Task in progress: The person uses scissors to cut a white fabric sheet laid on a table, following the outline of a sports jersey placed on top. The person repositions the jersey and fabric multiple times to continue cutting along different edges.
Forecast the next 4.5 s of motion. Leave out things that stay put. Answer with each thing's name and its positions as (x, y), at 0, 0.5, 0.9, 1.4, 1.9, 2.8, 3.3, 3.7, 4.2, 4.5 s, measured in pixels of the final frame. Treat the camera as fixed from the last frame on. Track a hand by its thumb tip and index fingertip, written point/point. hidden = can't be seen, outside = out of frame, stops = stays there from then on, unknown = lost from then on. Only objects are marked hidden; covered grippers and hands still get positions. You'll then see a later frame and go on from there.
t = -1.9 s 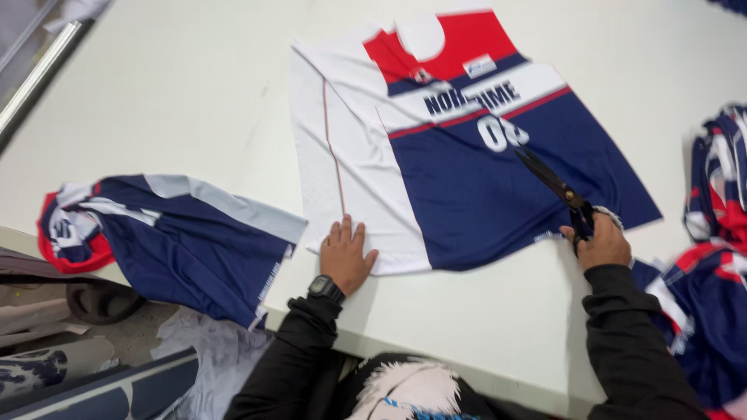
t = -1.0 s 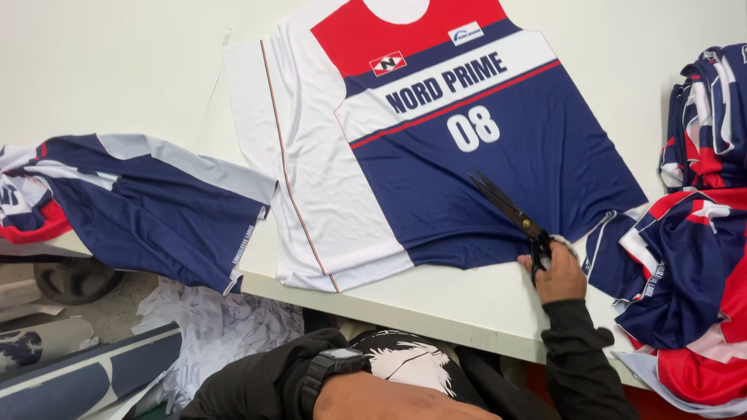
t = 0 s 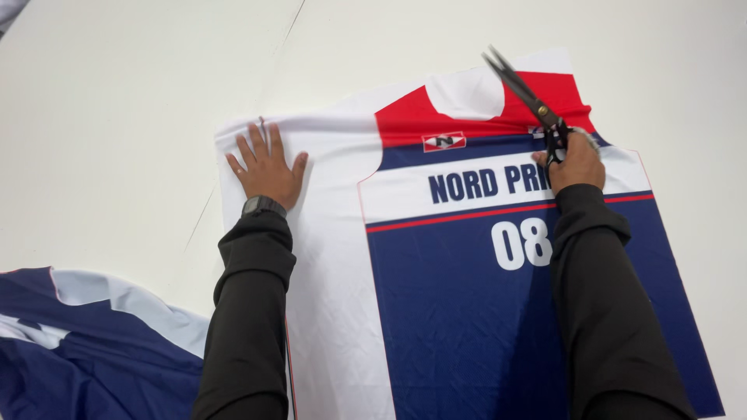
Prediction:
large black scissors: (540, 110) (538, 340) outside outside outside outside outside (415, 394) (461, 407) (489, 411)
white fabric sheet with NORD PRIME 08 jersey print: (449, 251) (421, 278) (399, 350) (419, 374) (389, 381) (422, 345) (455, 356) (404, 347) (412, 378) (390, 357)
left hand: (302, 154)/(273, 125) (320, 416)/(298, 378) outside outside outside outside outside/(343, 416) outside outside outside
right hand: (536, 153)/(566, 141) (528, 389)/(567, 373) outside outside outside outside outside outside outside outside

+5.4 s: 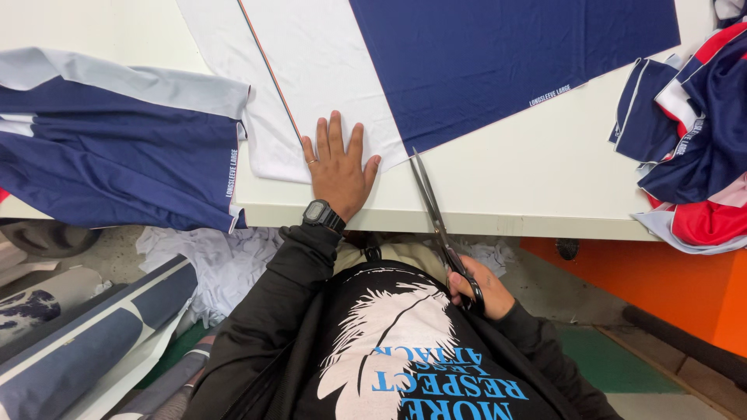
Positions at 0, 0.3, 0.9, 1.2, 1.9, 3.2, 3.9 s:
large black scissors: (440, 231) (435, 226) (434, 227) (435, 229) (430, 215) (416, 183) (411, 171)
right hand: (452, 276)/(451, 279) (443, 264)/(447, 271) (440, 265)/(447, 273) (439, 265)/(446, 274) (432, 248)/(439, 258) (423, 215)/(432, 232) (420, 203)/(429, 221)

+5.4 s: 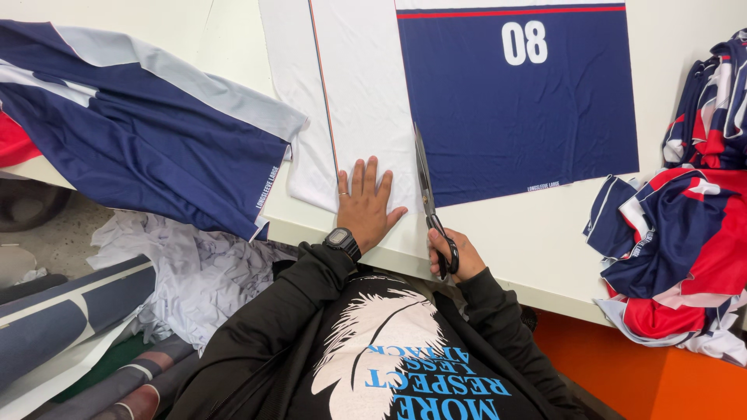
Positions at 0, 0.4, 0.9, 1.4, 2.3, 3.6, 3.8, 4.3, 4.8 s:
large black scissors: (428, 203) (427, 197) (426, 190) (427, 182) (425, 163) (419, 130) (417, 125) (417, 118) (414, 110)
right hand: (432, 228)/(431, 249) (426, 222)/(428, 240) (431, 212)/(428, 234) (427, 206)/(430, 227) (426, 185)/(427, 209) (422, 149)/(422, 176) (419, 143)/(420, 170) (418, 135)/(420, 162) (410, 128)/(416, 151)

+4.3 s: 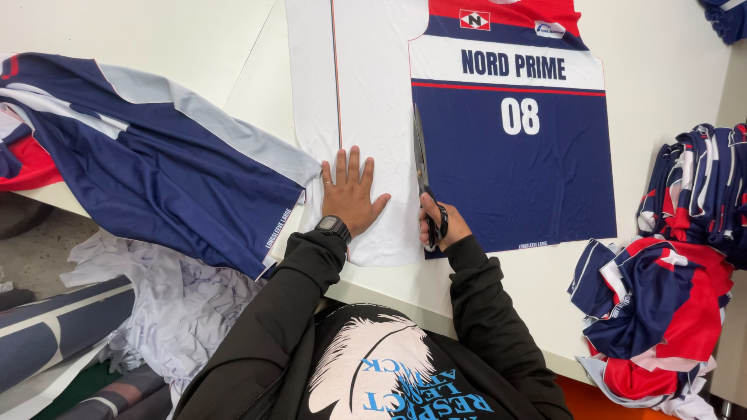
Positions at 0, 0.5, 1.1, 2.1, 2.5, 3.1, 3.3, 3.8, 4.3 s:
large black scissors: (423, 178) (420, 171) (418, 157) (416, 140) (417, 128) (416, 116) (416, 113) stops
right hand: (424, 194)/(422, 218) (416, 187)/(419, 208) (413, 170)/(416, 193) (412, 150)/(414, 175) (416, 135)/(414, 162) (417, 124)/(415, 152) (416, 122)/(414, 149) (417, 118)/(415, 146) (412, 117)/(414, 142)

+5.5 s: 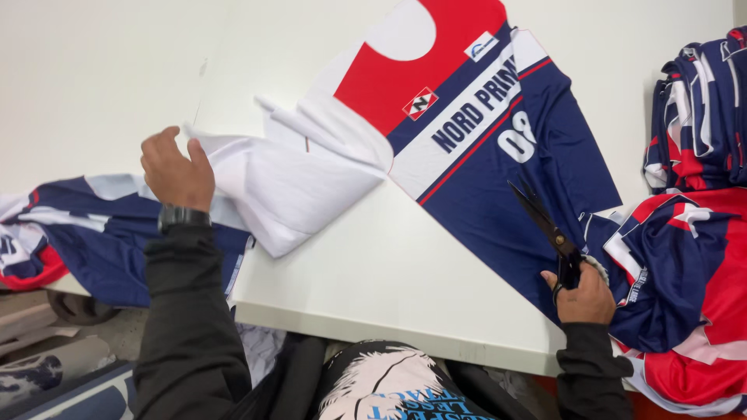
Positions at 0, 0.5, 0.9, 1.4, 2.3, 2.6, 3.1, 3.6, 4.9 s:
large black scissors: (557, 239) (534, 250) (530, 246) (495, 262) (387, 287) (385, 285) (383, 284) (391, 280) (411, 283)
white fabric sheet with NORD PRIME 08 jersey print: (449, 163) (454, 161) (464, 166) (442, 180) (440, 199) stops
left hand: (206, 145)/(191, 132) (306, 212)/(284, 192) (308, 228)/(294, 192) (300, 273)/(280, 238) (313, 241)/(291, 202) stops
right hand: (542, 273)/(579, 263) (521, 283)/(558, 273) (514, 281)/(550, 275) (470, 304)/(485, 309) (381, 314)/(376, 331) (377, 312)/(372, 329) (374, 310)/(371, 328) (386, 304)/(381, 323) (404, 308)/(411, 326)

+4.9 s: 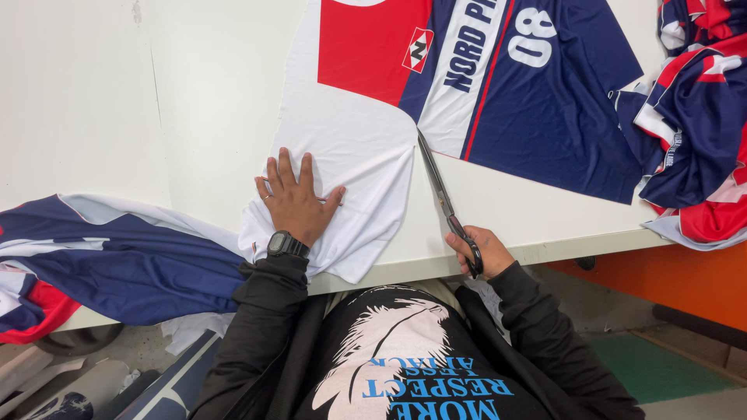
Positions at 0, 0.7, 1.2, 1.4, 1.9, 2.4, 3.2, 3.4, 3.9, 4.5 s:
large black scissors: (447, 208) (456, 200) (458, 187) (460, 188) (464, 186) (470, 185) (483, 160) (485, 157) (499, 147) (506, 131)
left hand: (341, 191)/(305, 155) (389, 180)/(353, 148) stops
right hand: (446, 234)/(454, 250) (461, 220)/(467, 240) (465, 212)/(473, 230) (467, 211)/(476, 230) (470, 210)/(481, 227) (477, 208)/(490, 226) (498, 182)/(511, 200) (499, 179)/(514, 196) (513, 168)/(533, 181) (527, 155)/(548, 160)

